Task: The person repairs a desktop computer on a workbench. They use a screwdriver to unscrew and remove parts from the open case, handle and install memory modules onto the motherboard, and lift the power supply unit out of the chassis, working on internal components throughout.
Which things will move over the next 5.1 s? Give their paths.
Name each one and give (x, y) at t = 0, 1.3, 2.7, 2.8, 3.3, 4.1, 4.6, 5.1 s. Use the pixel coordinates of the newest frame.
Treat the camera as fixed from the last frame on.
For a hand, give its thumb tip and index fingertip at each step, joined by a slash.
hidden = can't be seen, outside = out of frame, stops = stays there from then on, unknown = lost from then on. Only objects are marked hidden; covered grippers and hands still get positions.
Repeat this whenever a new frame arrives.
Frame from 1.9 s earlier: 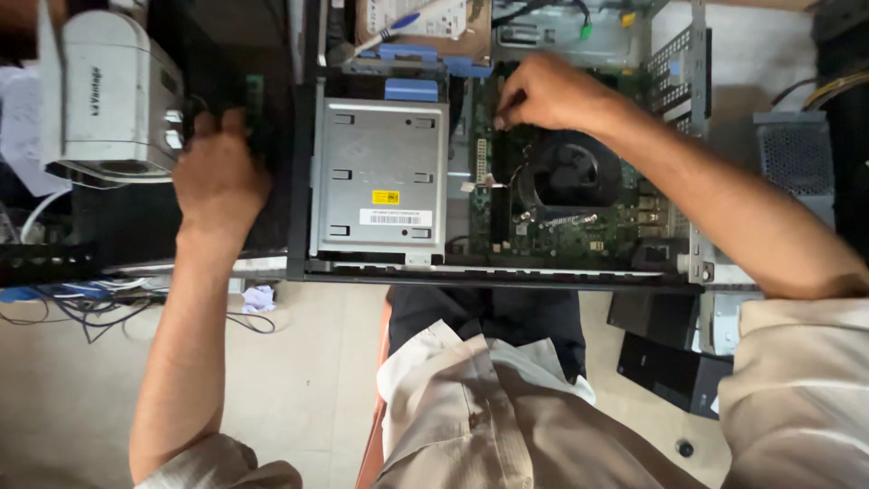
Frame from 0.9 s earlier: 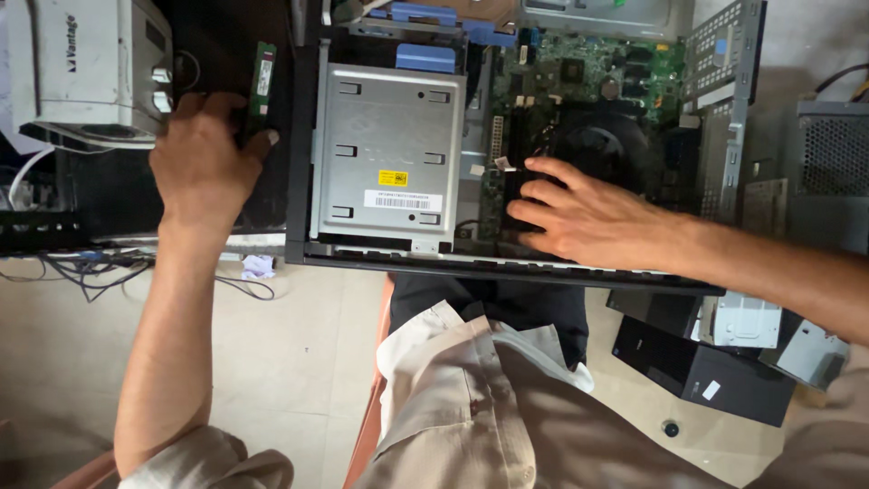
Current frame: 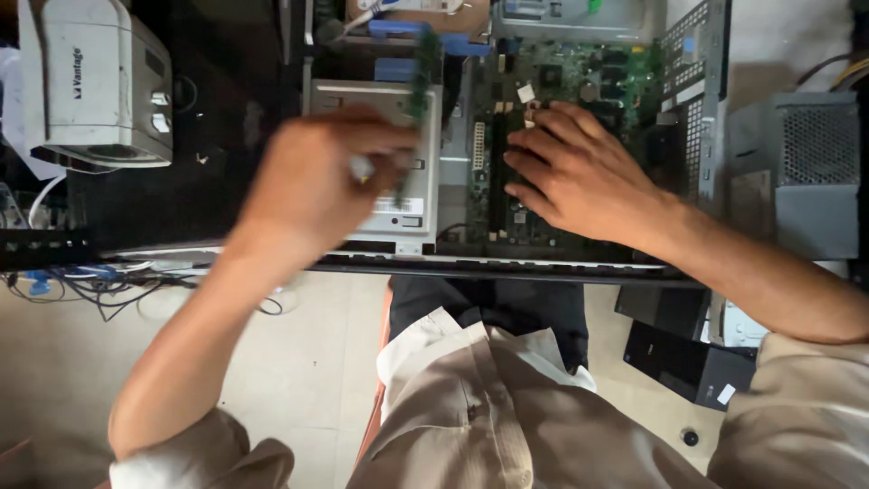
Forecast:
green RAM module: (418, 109) (511, 175) (512, 170) (512, 170) (503, 168) (497, 159) hidden hidden
fan wire with white connector: (525, 95) (533, 97) (533, 92) (533, 90) (526, 81) (502, 73) stops
left hand: (383, 162)/(408, 143) (466, 202)/(464, 204) (485, 196)/(490, 184) (485, 192)/(491, 172) (479, 210)/(480, 198) (500, 234)/(496, 232) (519, 202)/(518, 196) (518, 206)/(508, 204)
right hand: (515, 193)/(514, 157) (525, 202)/(518, 162) (528, 205)/(524, 157) (528, 204)/(525, 157) (536, 202)/(530, 143) (529, 185)/(514, 119) (542, 161)/(516, 121) (532, 149)/(517, 124)

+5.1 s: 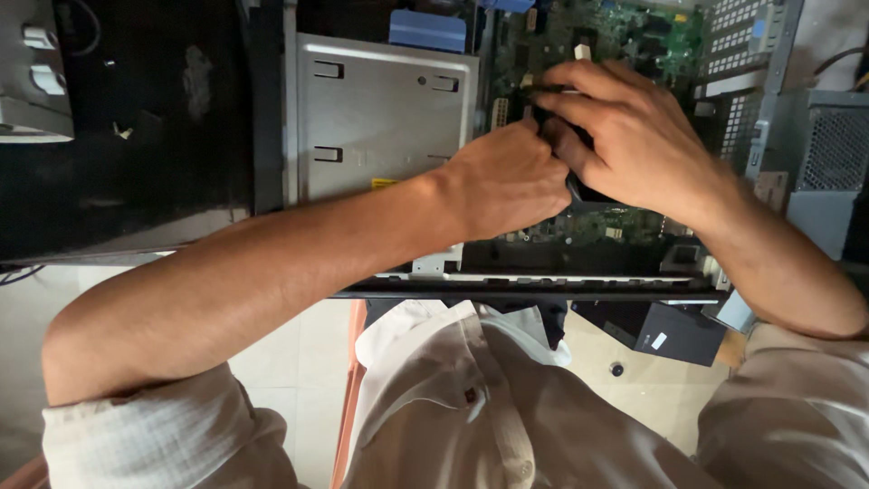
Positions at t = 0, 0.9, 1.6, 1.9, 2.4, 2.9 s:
green RAM module: hidden hidden (524, 149) (519, 143) (507, 130) (505, 134)
fan wire with white connector: (582, 53) (582, 56) (571, 59) (565, 59) (533, 67) (532, 62)
left hand: (527, 192)/(514, 188) (525, 196)/(512, 192) (491, 243)/(490, 227) (492, 228)/(487, 218) (471, 216)/(465, 209) (472, 210)/(473, 210)
right hand: (557, 133)/(542, 99) (557, 136)/(541, 105) (545, 133)/(536, 108) (548, 141)/(539, 114) (527, 81)/(513, 54) (526, 83)/(513, 54)

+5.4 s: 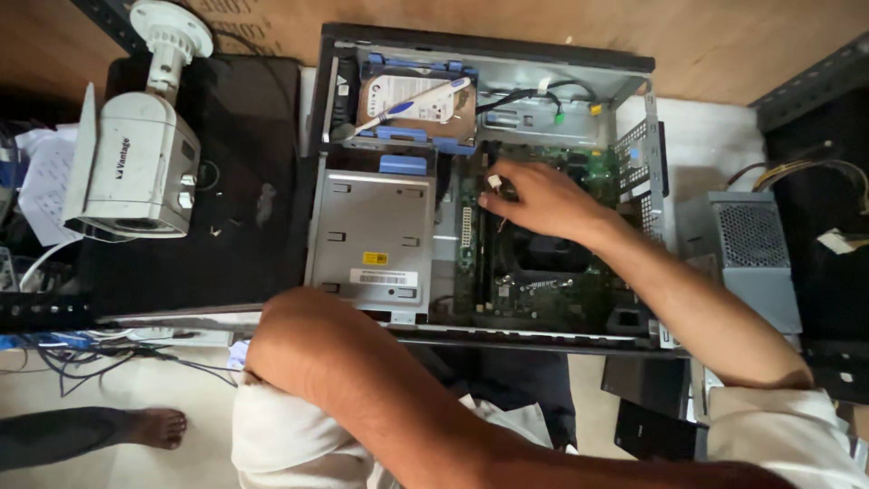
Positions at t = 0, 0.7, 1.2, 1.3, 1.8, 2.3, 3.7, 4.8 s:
white and blue toothbrush: (403, 106) (403, 106) (403, 106) (403, 106) (403, 106) (403, 106) (417, 132) (237, 208)
fan wire with white connector: (494, 181) (487, 183) (472, 219) stops
right hand: (483, 202)/(492, 182) (481, 201)/(495, 183) (490, 164)/(502, 157) (490, 154)/(499, 147) (519, 297)/(513, 208) (515, 293)/(514, 210) (688, 242)/(755, 195) (705, 277)/(792, 239)

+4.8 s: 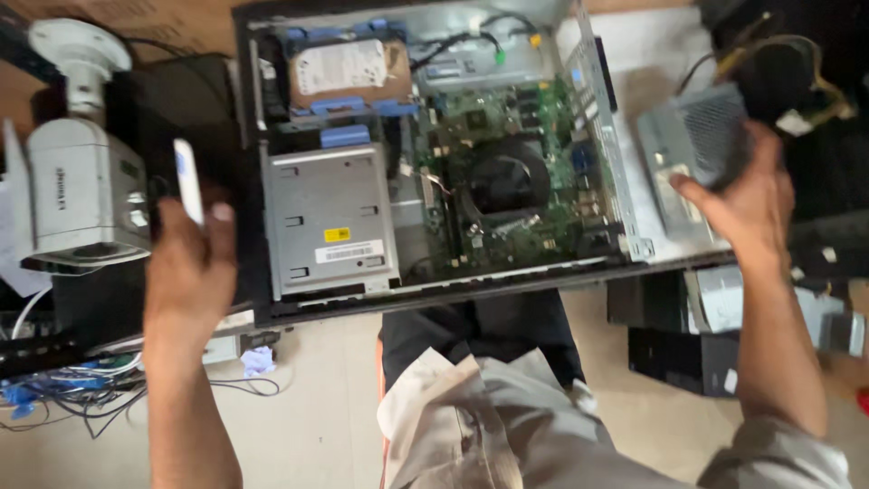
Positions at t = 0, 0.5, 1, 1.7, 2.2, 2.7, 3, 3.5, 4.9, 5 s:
white and blue toothbrush: (194, 211) (229, 208) (234, 206) (342, 164) (320, 145) (278, 155) (328, 186) (348, 188) (203, 204) (203, 204)
gray power supply unit: (698, 160) (793, 229) (792, 303) (715, 306) (709, 357) (696, 349) (507, 237) (373, 135) (320, 234) (317, 226)
open desktop computer case: (441, 152) (440, 154) (445, 155) (495, 139) (462, 150) (480, 144) stops
black power cable: hidden hidden hidden (276, 171) (276, 171) (276, 171) (276, 171) (296, 165) (253, 189) (253, 189)
left hand: (220, 212)/(206, 213) (269, 208)/(240, 183) (271, 211)/(246, 189) (378, 177)/(352, 164) (370, 165)/(333, 139) (321, 177)/(296, 150) (343, 200)/(323, 183) (355, 196)/(350, 182) (307, 203)/(308, 178) (305, 193)/(297, 157)
right hand: (677, 183)/(754, 125) (773, 278)/(831, 204) (774, 371)/(770, 337) (703, 365)/(706, 333) (684, 402)/(702, 366) (641, 423)/(685, 342) (533, 318)/(582, 201) (438, 180)/(444, 69) (378, 235)/(331, 227) (381, 277)/(347, 248)

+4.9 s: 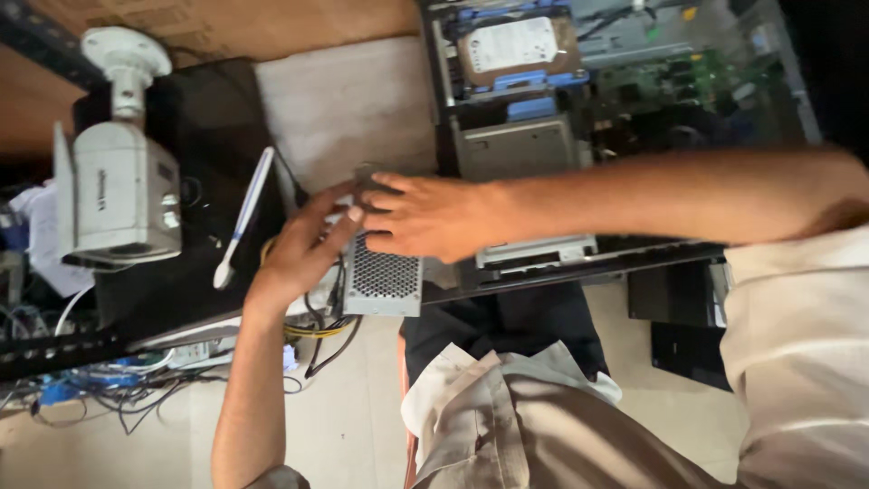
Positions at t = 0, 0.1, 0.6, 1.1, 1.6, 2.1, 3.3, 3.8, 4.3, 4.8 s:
open desktop computer case: (618, 136) (618, 136) (585, 150) (594, 142) (587, 145) (583, 142) (571, 143) (587, 139) (640, 134) (664, 133)
green-handled screwdriver: hidden hidden hidden hidden hidden hidden hidden (618, 290) (685, 282) (715, 274)
left hand: (358, 213)/(355, 183) (355, 201)/(343, 159) (414, 87)/(375, 36) (407, 104)/(389, 31) (412, 107)/(397, 26) (414, 106)/(386, 18) (395, 118)/(369, 38) (383, 127)/(361, 48) (448, 104)/(433, 34) (496, 69)/(469, 16)
right hand: (435, 246)/(382, 238) (450, 297)/(410, 265) (650, 306)/(664, 297) (613, 282)/(647, 253) (792, 145)/(791, 147) (725, 75)/(711, 62) outside (623, 233)/(666, 248) (697, 217)/(735, 249) (733, 215)/(764, 240)

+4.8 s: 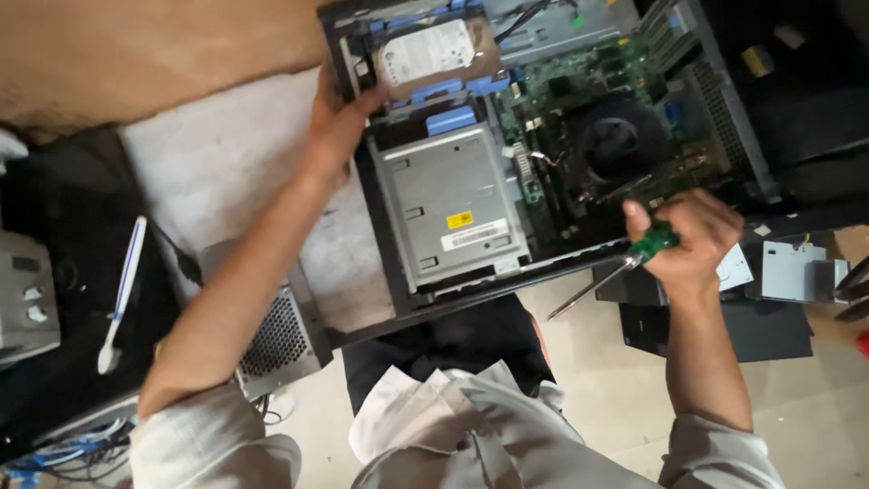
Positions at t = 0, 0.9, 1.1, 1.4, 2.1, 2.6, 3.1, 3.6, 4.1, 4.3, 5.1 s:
gray power supply unit: (272, 323) (272, 323) (272, 323) (272, 323) (272, 323) (292, 300) (304, 282) (313, 233) (312, 247) (322, 260) (322, 270)
green-handled screwdriver: (627, 264) (468, 172) (485, 243) (467, 271) (431, 189) (414, 217) (476, 134) (431, 77) (373, 125) (362, 159) (353, 181)
left hand: (382, 89)/(348, 37) (386, 372)/(391, 373) (389, 395)/(392, 395) (376, 387)/(377, 383) (268, 363)/(270, 309) (251, 301)/(315, 211) (262, 297)/(293, 221) (317, 289)/(263, 221) (322, 254)/(339, 208) (330, 268)/(356, 214) (320, 243)/(347, 223)
right hand: (634, 203)/(668, 223) (472, 158)/(481, 135) (486, 212)/(498, 192) (463, 237)/(478, 212) (429, 175)/(455, 151) (415, 193)/(442, 164) (465, 126)/(496, 112) (483, 88)/(491, 65) (407, 37)/(414, 36) (395, 108)/(406, 77) (376, 161)/(393, 115)

